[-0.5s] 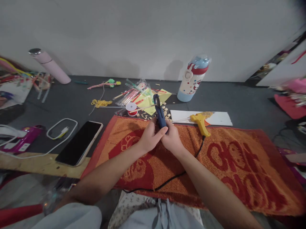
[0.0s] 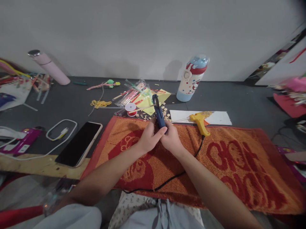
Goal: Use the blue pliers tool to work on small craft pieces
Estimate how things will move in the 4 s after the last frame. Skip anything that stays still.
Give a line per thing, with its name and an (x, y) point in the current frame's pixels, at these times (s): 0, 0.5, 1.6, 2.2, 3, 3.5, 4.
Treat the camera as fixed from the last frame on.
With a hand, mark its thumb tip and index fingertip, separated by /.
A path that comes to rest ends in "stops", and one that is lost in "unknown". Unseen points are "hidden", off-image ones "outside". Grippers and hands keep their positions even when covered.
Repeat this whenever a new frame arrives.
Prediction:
blue pliers: (159, 113) (159, 113) (158, 113) (163, 117) (162, 122) stops
left hand: (166, 127)/(163, 120) (167, 128)/(164, 120) (166, 128)/(164, 121) (152, 117)/(150, 113) (157, 120)/(155, 114) (158, 121)/(153, 115) (156, 122)/(152, 117)
right hand: (158, 130)/(155, 123) (159, 132)/(155, 123) (159, 132)/(155, 123) (168, 129)/(170, 122) (168, 132)/(167, 118) (169, 133)/(166, 119) (170, 134)/(165, 120)

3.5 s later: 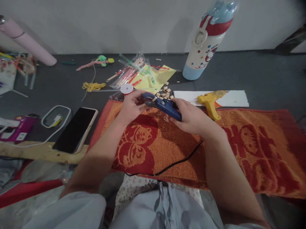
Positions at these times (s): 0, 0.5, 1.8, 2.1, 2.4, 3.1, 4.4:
thin wooden stick: (152, 102) (152, 103) (151, 98) (150, 97) (150, 97) (149, 98) (147, 97)
left hand: (157, 104)/(151, 97) (156, 105)/(151, 99) (154, 99)/(151, 106) (152, 98)/(152, 102) (153, 98)/(152, 102) (151, 98)/(152, 104) (149, 99)/(150, 105)
right hand: (171, 118)/(168, 102) (172, 119)/(167, 103) (170, 117)/(169, 100) (170, 117)/(169, 103) (171, 115)/(170, 106) (171, 114)/(173, 106) (169, 114)/(172, 110)

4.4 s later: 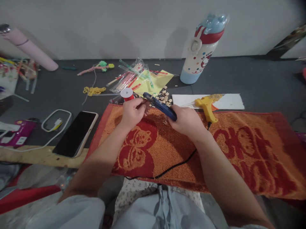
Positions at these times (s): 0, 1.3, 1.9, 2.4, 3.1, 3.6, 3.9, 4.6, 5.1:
blue pliers: (161, 106) (161, 107) (161, 104) (158, 101) (152, 104) (153, 105) (152, 104) (154, 110) (155, 107)
thin wooden stick: (146, 101) (146, 103) (143, 102) (135, 101) (129, 104) (129, 104) (127, 102) (126, 101) (131, 92)
left hand: (148, 103)/(150, 108) (148, 102)/(151, 110) (146, 99)/(147, 101) (169, 115)/(163, 109) (174, 120)/(165, 109) (170, 117)/(164, 109) (167, 117)/(161, 106) (164, 119)/(160, 107) (164, 113)/(158, 103)
right hand: (168, 117)/(170, 113) (170, 118)/(171, 113) (168, 115)/(170, 112) (163, 116)/(164, 113) (164, 120)/(161, 110) (160, 121)/(159, 110) (157, 125)/(155, 109) (154, 133)/(154, 106) (152, 125)/(150, 112)

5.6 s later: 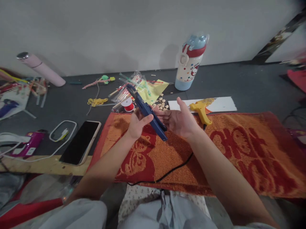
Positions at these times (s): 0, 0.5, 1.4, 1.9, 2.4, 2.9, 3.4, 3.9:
right hand: (177, 96)/(155, 110) (233, 86)/(187, 80) (226, 91)/(182, 81) (180, 97)/(165, 98) unknown

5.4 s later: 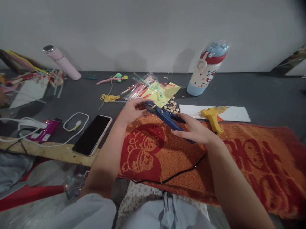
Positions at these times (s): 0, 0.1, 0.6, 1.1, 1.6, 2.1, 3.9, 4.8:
blue pliers: (165, 118) (166, 118) (169, 113) (165, 112) (165, 110) (165, 110) (163, 104) (166, 111)
thin wooden stick: (150, 109) (150, 109) (150, 103) (149, 103) (148, 103) (148, 103) (147, 95) (151, 103)
left hand: (152, 112)/(153, 104) (152, 112)/(153, 104) (156, 105)/(153, 108) (153, 102)/(150, 104) (151, 103)/(149, 106) (152, 102)/(151, 106) (170, 114)/(168, 113) (155, 103)/(154, 105)
right hand: (172, 133)/(172, 115) (172, 133)/(172, 116) (172, 128)/(174, 114) (171, 126)/(171, 116) (172, 123)/(172, 114) (172, 122)/(172, 118) unknown

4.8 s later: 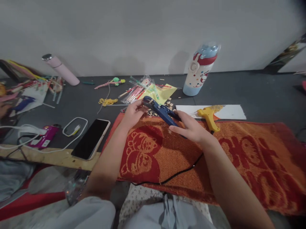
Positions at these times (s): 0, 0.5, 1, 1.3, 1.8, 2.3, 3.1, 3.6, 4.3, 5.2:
blue pliers: (162, 113) (163, 115) (163, 114) (163, 112) (163, 112) (163, 112) (156, 106) (156, 106) (155, 107) (158, 109)
thin wooden stick: (147, 105) (147, 107) (147, 107) (147, 106) (146, 107) (146, 107) (142, 100) stops
left hand: (151, 105)/(150, 107) (149, 109)/(150, 109) (153, 107)/(152, 111) (153, 106)/(153, 110) (153, 106)/(152, 113) (152, 106)/(151, 113) (167, 118)/(167, 110) stops
right hand: (169, 127)/(169, 114) (170, 128)/(169, 117) (170, 128)/(170, 116) (171, 126)/(170, 116) (171, 125)/(170, 117) (172, 123)/(170, 116) (163, 122)/(161, 113) (162, 123)/(158, 115) (161, 122)/(158, 115) (162, 128)/(160, 115)

